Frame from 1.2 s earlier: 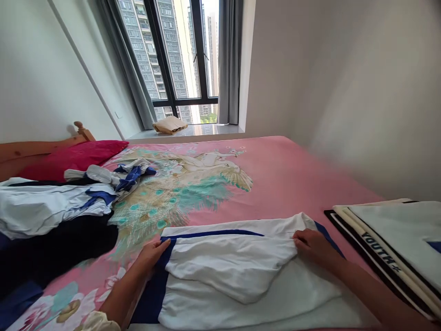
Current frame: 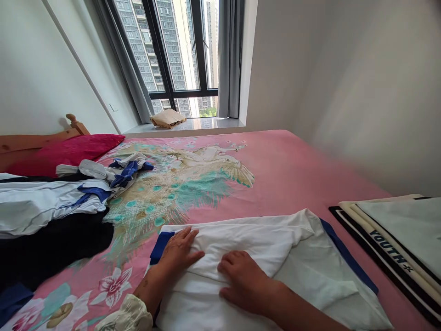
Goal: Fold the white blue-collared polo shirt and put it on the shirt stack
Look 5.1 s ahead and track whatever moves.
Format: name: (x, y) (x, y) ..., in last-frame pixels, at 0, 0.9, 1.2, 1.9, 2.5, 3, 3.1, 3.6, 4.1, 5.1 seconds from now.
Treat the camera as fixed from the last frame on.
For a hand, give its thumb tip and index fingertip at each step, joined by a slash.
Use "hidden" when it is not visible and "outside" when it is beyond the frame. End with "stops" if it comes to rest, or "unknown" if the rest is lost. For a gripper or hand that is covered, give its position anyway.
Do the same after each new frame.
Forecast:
white polo shirt with blue collar: (252, 271) (237, 265) (246, 268) (242, 267) (251, 274) (253, 278) (253, 278) (250, 279) (266, 281) (270, 278)
left hand: (201, 252)/(198, 230) (215, 260)/(209, 232) (242, 256)/(237, 235) (258, 284)/(244, 240) (229, 257)/(224, 235) (132, 278)/(139, 262) (131, 304)/(140, 275) (151, 271)/(158, 253) unknown
right hand: (222, 293)/(219, 274) (299, 233)/(299, 224) (277, 233)/(270, 225) (308, 231)/(297, 222) (246, 249)/(242, 235) (221, 268)/(218, 249) (184, 280)/(180, 261) (169, 264)/(169, 246) (199, 251)/(182, 243) (182, 255)/(187, 237)

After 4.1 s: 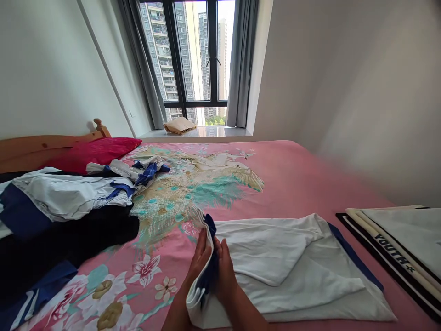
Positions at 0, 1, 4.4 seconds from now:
white polo shirt with blue collar: (283, 267) (285, 268) (331, 250)
right hand: (223, 239)/(207, 233) (205, 245)/(207, 230) (382, 309)/(369, 277)

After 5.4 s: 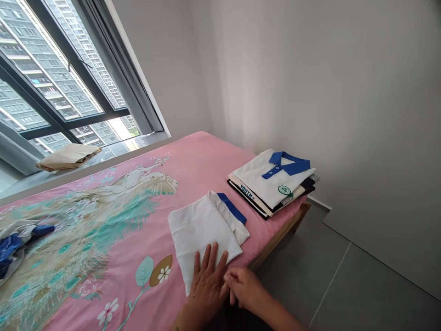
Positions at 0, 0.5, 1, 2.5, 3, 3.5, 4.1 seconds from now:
white polo shirt with blue collar: (205, 234) (204, 233) (203, 235) (205, 240) (200, 233) (190, 266) (190, 268)
left hand: (221, 276)/(227, 253) (199, 267)/(202, 248) (196, 266)/(200, 247) unknown
right hand: (222, 270)/(221, 287) (214, 220)/(216, 212) unknown

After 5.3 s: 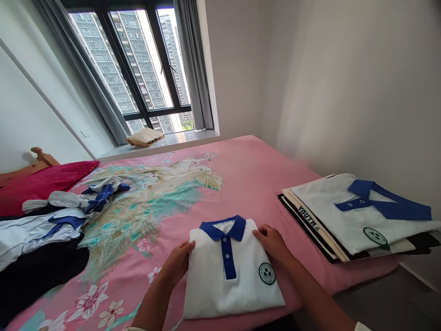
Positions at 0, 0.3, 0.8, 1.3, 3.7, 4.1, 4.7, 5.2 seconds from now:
white polo shirt with blue collar: (231, 268) (231, 265) (231, 268) (228, 266) hidden hidden (246, 259) (248, 264)
left hand: (199, 242)/(193, 250) (198, 244)/(191, 254) (193, 247)/(189, 243) (213, 257)/(201, 237) unknown
right hand: (254, 230)/(258, 236) (254, 232)/(256, 238) (257, 232)/(259, 231) (234, 246)/(241, 228) unknown

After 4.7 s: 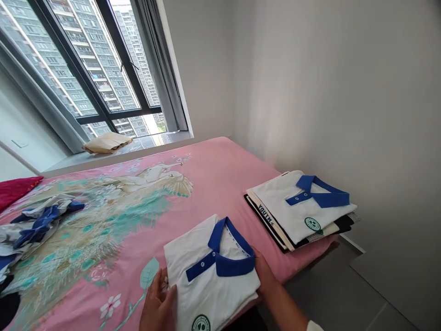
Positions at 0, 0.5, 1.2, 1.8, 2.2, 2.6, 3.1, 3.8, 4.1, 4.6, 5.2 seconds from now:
white polo shirt with blue collar: (209, 271) (209, 277) (217, 273) (209, 277) (208, 280) (153, 304) (147, 322) (170, 302) (181, 290) (189, 283) (188, 297)
left hand: (177, 281)/(165, 266) (215, 250)/(215, 238) (217, 220)/(220, 216) (213, 219)/(211, 218) (213, 219)/(213, 219) (97, 259)/(107, 250) unknown

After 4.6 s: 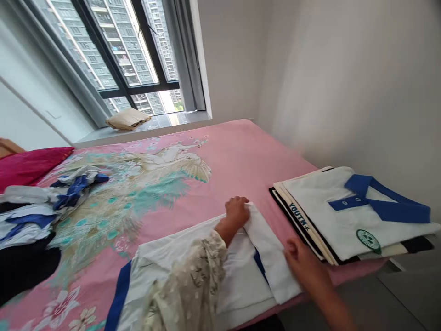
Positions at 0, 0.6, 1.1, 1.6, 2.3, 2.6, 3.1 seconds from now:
white polo shirt with blue collar: (207, 271) (207, 287) (207, 284) (201, 292) (203, 292) (197, 290) (192, 293)
left hand: (249, 211)/(251, 204) (129, 269)/(132, 254) (136, 252)/(142, 249) (124, 310)/(125, 308) outside outside outside/(184, 322)
right hand: (285, 249)/(285, 243) (197, 284)/(193, 266) (181, 301)/(173, 282) (179, 302)/(173, 281) (174, 311)/(173, 284) (163, 320)/(170, 281) (262, 288)/(261, 259)

